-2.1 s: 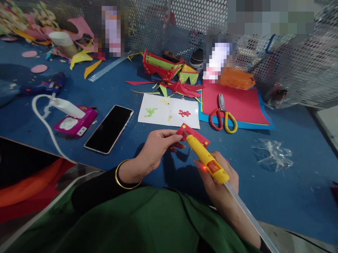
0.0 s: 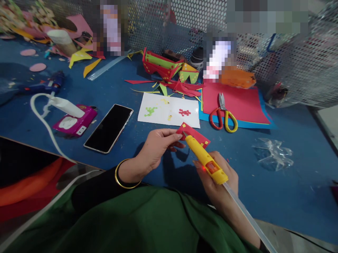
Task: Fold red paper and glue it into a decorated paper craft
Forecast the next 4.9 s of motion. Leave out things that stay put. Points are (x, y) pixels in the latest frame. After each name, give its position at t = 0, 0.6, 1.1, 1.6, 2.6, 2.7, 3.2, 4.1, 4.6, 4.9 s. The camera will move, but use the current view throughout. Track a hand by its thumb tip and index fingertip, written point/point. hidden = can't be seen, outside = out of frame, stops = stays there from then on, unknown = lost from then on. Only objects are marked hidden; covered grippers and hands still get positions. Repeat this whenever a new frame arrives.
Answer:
yellow hot glue gun: (207, 160) (223, 163) (241, 155) (290, 142) (281, 149) stops
red paper glasses cutout with yellow squares: (192, 132) (191, 134) (193, 136) (191, 133) (160, 111) (149, 105) (134, 100) (140, 104) stops
left hand: (186, 135)/(186, 136) (187, 135)/(186, 137) (186, 135)/(184, 137) (184, 132)/(181, 133) (151, 113)/(150, 114) (140, 109)/(141, 110) (124, 106)/(127, 108) (130, 110)/(133, 111) stops
right hand: (196, 161)/(201, 164) (206, 163)/(205, 161) (222, 159)/(218, 151) (276, 153)/(290, 145) (219, 141)/(214, 138) (198, 140)/(192, 138) (175, 121)/(174, 121) stops

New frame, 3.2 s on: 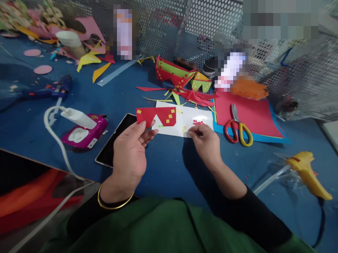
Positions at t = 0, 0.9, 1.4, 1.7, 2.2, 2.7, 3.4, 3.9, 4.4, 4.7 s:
red paper glasses cutout with yellow squares: (156, 114) (163, 118) (165, 119) (165, 119) (171, 124) (174, 128) stops
left hand: (147, 120)/(148, 122) (153, 124)/(154, 125) (155, 124)/(156, 125) (155, 124)/(155, 126) (161, 127)/(162, 128) (164, 128)/(163, 128) (162, 129)/(162, 129) stops
right hand: (191, 132)/(189, 132) (186, 132)/(185, 131) (187, 132)/(185, 132) (189, 131)/(186, 131) (195, 141)/(186, 133) (191, 143)/(186, 135) (192, 137)/(189, 136) (192, 135)/(189, 136) stops

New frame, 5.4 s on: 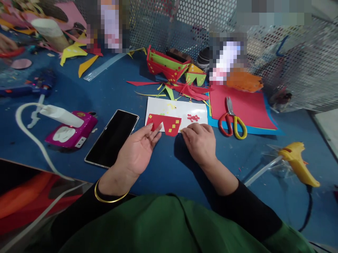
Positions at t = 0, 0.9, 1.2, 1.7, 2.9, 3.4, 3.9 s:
red paper glasses cutout with yellow squares: (164, 122) (164, 122) (164, 122) (166, 123) (226, 139) stops
left hand: (152, 125)/(150, 127) (152, 125)/(150, 128) (152, 125)/(151, 127) (154, 125)/(155, 125) (227, 146)/(210, 136) (225, 150)/(223, 149) (221, 145)/(221, 148)
right hand: (184, 130)/(182, 132) (189, 127)/(190, 128) (190, 127)/(191, 129) (196, 123)/(197, 125) (231, 140)/(228, 144) (233, 142)/(230, 145) (222, 145)/(222, 147)

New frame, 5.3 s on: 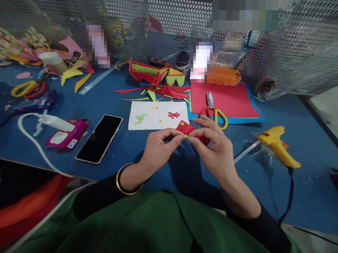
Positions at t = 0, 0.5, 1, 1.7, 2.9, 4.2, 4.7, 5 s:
red paper glasses cutout with yellow squares: (190, 131) (190, 131) (189, 134) (186, 136) (187, 137) (184, 137) (188, 138) (188, 140)
left hand: (185, 136)/(185, 139) (185, 136)/(185, 139) (187, 136)/(179, 139) (185, 135)/(182, 129) stops
right hand: (189, 135)/(189, 137) (193, 134)/(191, 139) (192, 133)/(193, 138) (191, 135)/(189, 139) (189, 136)/(188, 139) (188, 135)/(187, 136) (193, 133)/(193, 128) (193, 135)/(193, 128)

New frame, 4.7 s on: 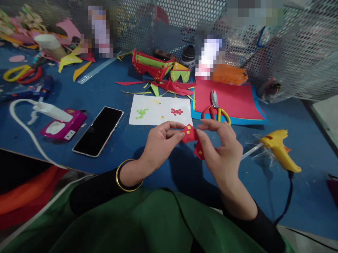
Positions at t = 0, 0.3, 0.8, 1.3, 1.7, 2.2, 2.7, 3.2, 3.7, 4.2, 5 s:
left hand: (189, 133)/(185, 128) (190, 133)/(185, 128) (191, 135)/(183, 128) (190, 134)/(184, 128) (189, 136)/(184, 128) (192, 135)/(191, 136) stops
right hand: (197, 131)/(198, 125) (197, 134)/(197, 126) (196, 135)/(194, 128) (196, 135)/(195, 128) (196, 135)/(195, 127) (199, 131)/(199, 126) (193, 132)/(195, 133) (194, 132)/(195, 134) (193, 131)/(195, 132) (194, 133)/(191, 133) (193, 133)/(192, 133)

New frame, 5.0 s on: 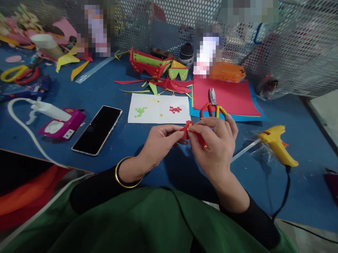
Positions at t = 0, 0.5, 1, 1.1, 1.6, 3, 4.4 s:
red paper glasses cutout with yellow squares: (188, 131) (187, 131) (191, 132) (190, 132) (190, 134) (190, 136) (190, 142)
right hand: (191, 129)/(190, 130) (192, 130)/(188, 130) (192, 130)/(196, 123) (192, 129)/(195, 124) (193, 130)/(194, 128) (196, 132)/(191, 131) (194, 131)/(189, 135)

